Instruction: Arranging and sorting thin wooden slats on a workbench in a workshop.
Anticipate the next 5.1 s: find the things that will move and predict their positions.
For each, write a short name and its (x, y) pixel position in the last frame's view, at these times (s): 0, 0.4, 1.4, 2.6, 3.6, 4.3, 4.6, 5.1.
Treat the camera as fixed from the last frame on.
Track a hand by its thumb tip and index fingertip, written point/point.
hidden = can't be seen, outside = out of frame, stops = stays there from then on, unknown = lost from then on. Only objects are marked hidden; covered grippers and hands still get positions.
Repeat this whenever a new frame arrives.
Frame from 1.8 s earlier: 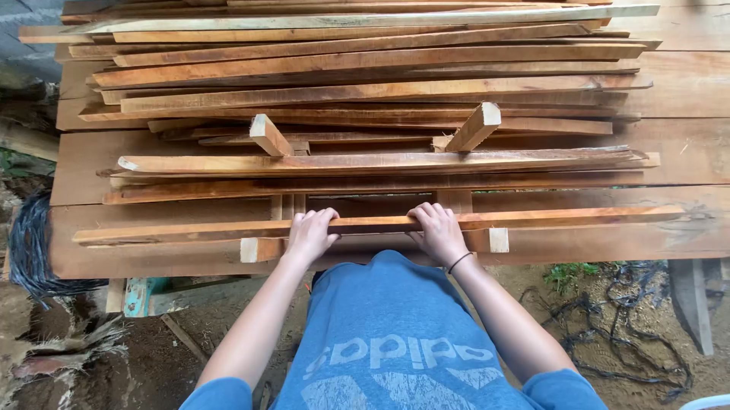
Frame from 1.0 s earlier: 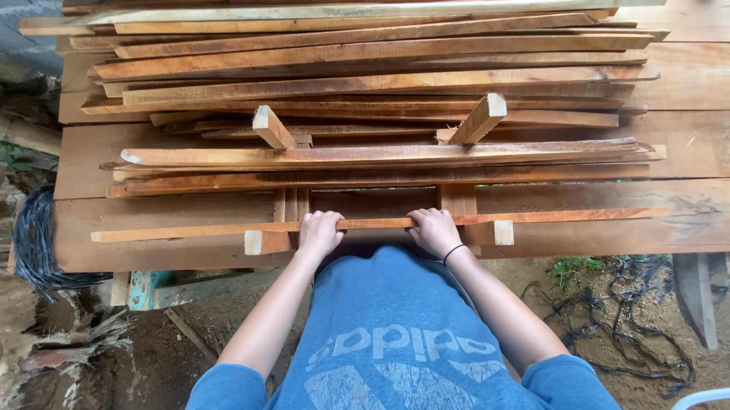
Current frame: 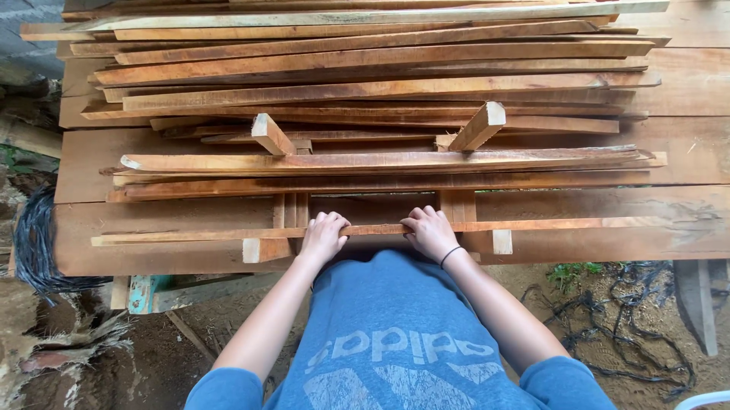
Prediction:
reddish-brown wooden slat: hidden hidden (375, 185) (381, 215) stops
slim orange wooden slat: (376, 186) (376, 186) (376, 186) (359, 195) (360, 185) stops
left hand: (343, 240)/(345, 227) (346, 239)/(348, 227) (349, 241)/(349, 228) (345, 200)/(336, 207) (341, 202)/(335, 215) (339, 202)/(333, 212) (339, 203)/(335, 207) (347, 206)/(329, 186)
right hand: (408, 237)/(407, 224) (407, 238)/(405, 224) (402, 238)/(401, 225) (404, 199)/(417, 206) (399, 199)/(414, 212) (402, 203)/(411, 213) (403, 203)/(412, 213) (401, 200)/(415, 184)

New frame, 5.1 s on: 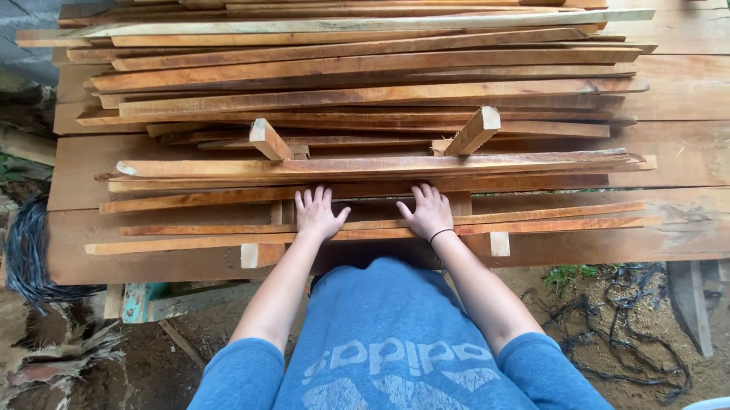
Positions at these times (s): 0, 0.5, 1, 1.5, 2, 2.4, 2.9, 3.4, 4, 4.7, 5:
slim orange wooden slat: (358, 190) (359, 207) (356, 213) (354, 214) (354, 209) (357, 206) (356, 210) (359, 210) stops
wooden slat with white tip and bark edge: (375, 164) (375, 164) (375, 164) (375, 164) (375, 164) (375, 164) (375, 164) (375, 164) (375, 164) (372, 195) (374, 204)
left hand: (346, 211)/(327, 192) (347, 204)/(332, 203) (344, 203)/(334, 214) (342, 204)/(331, 208) (339, 203)/(332, 208) (340, 201)/(328, 203) (340, 202)/(328, 208) (340, 200)/(329, 199) (341, 203)/(336, 201) (351, 202)/(339, 185) (347, 210)/(340, 203)
right hand: (400, 205)/(414, 190) (396, 203)/(413, 198) (397, 202)/(411, 209) (399, 202)/(413, 206) (398, 208)/(412, 205) (397, 205)/(414, 198) (401, 208)/(416, 207) (400, 205)/(412, 203) (407, 201)/(415, 190) (399, 200)/(412, 180) (402, 208)/(410, 200)

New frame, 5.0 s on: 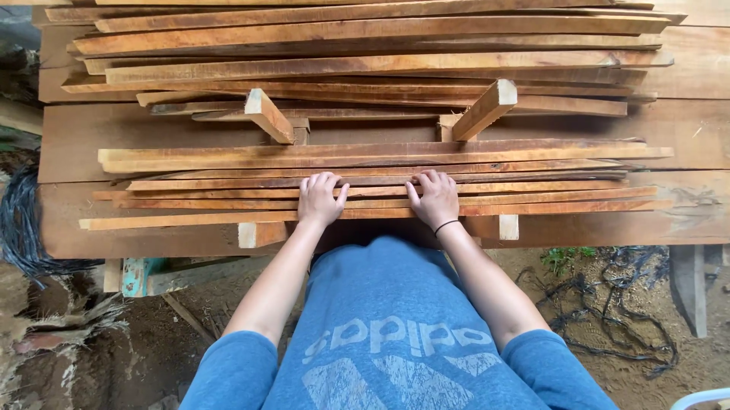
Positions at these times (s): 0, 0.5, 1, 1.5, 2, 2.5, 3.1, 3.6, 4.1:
left hand: (348, 188)/(340, 180) (348, 180)/(337, 163) (357, 182)/(334, 154) (359, 205)/(335, 176) (355, 221)/(346, 208) (359, 213)/(351, 213) (350, 175)/(340, 158) (359, 162)/(335, 143) (354, 161)/(338, 146)
right hand: (405, 186)/(414, 178) (402, 173)/(414, 160) (395, 170)/(417, 141) (399, 196)/(417, 169) (403, 217)/(411, 202) (403, 214)/(407, 212) (399, 178)/(410, 158) (392, 154)/(414, 141) (391, 150)/(412, 146)

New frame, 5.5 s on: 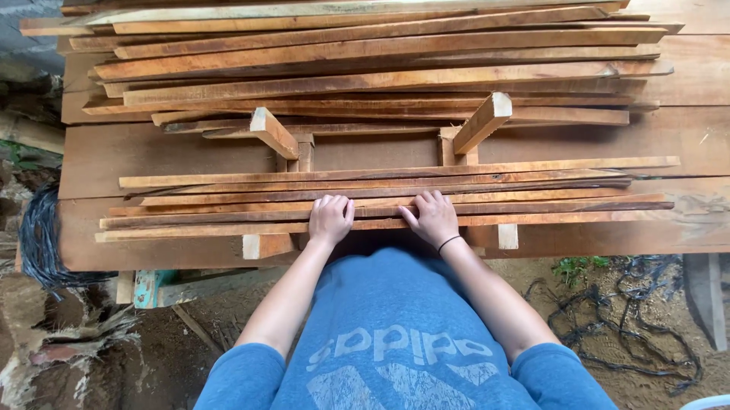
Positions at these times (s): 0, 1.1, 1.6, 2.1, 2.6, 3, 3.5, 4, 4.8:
long pale yellow wooden slat: (397, 172) (397, 172) (392, 174) (389, 175) (390, 178) (393, 185) (395, 192) (394, 198) (393, 202)
left hand: (353, 202)/(346, 209) (355, 186)/(348, 195) (356, 186)/(346, 173) (351, 189)/(346, 178) (360, 186)/(351, 170) (361, 194)/(351, 179) (363, 197)/(353, 186) (362, 196)/(352, 190) (357, 192)/(349, 198)
right hand: (401, 209)/(415, 205) (401, 194)/(412, 199) (393, 182)/(412, 170) (394, 183)/(414, 171) (396, 184)/(413, 167) (398, 193)/(413, 175) (401, 200)/(410, 183) (396, 197)/(407, 188) (401, 194)/(410, 192)

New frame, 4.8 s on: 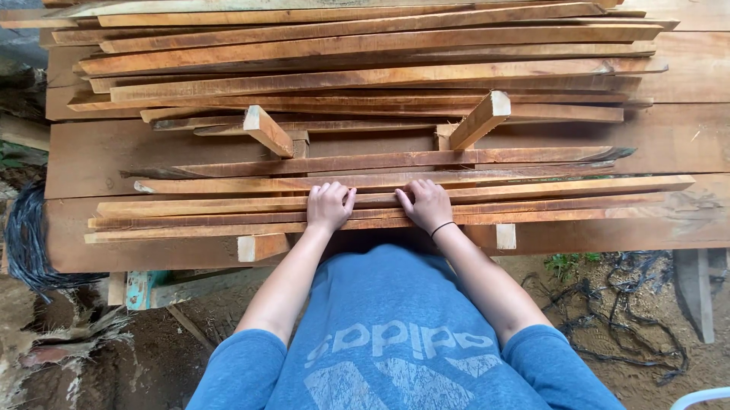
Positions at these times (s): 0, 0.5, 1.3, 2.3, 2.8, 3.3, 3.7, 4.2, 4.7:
brown slat with dark pointed ends: (380, 161) (380, 161) (380, 161) (380, 161) (380, 161) (380, 161) (380, 161) (376, 160) (379, 178)
left hand: (354, 190)/(346, 196) (352, 189)/(345, 199) (350, 181)/(342, 172) (350, 184)/(340, 189) (347, 184)/(339, 184) (346, 180)/(338, 189) (349, 177)/(341, 189) (349, 175)/(340, 184) (354, 178)/(335, 175)
right hand: (399, 193)/(407, 191) (401, 190)/(413, 195) (405, 179)/(416, 170) (400, 182)/(416, 185) (402, 184)/(418, 178) (403, 184)/(417, 189) (397, 179)/(409, 189) (414, 163)/(431, 153) (396, 169)/(417, 173)

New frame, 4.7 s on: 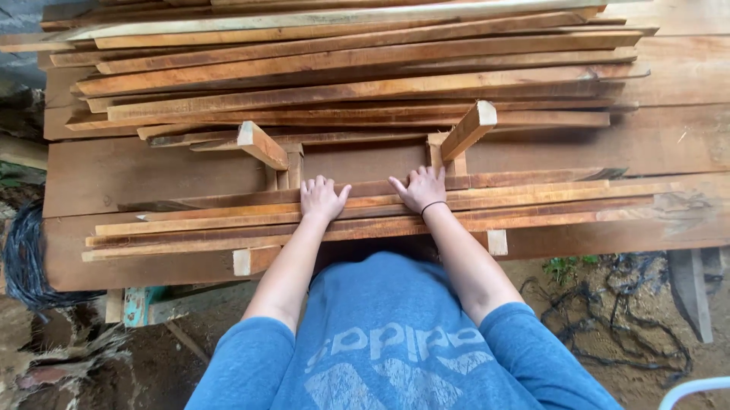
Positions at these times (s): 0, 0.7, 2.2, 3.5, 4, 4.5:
long pale yellow wooden slat: (383, 210) hidden hidden (359, 187) (369, 182) (374, 177)
left hand: (348, 189)/(330, 187) (341, 191)/(329, 191) (341, 252)/(342, 264) (297, 160)/(332, 185) (337, 156)/(343, 187) (352, 204)/(343, 173)
right hand: (390, 179)/(411, 182) (399, 177)/(412, 183) (388, 245)/(383, 195) (382, 200)/(382, 160) (391, 191)/(378, 151) (397, 195)/(400, 154)

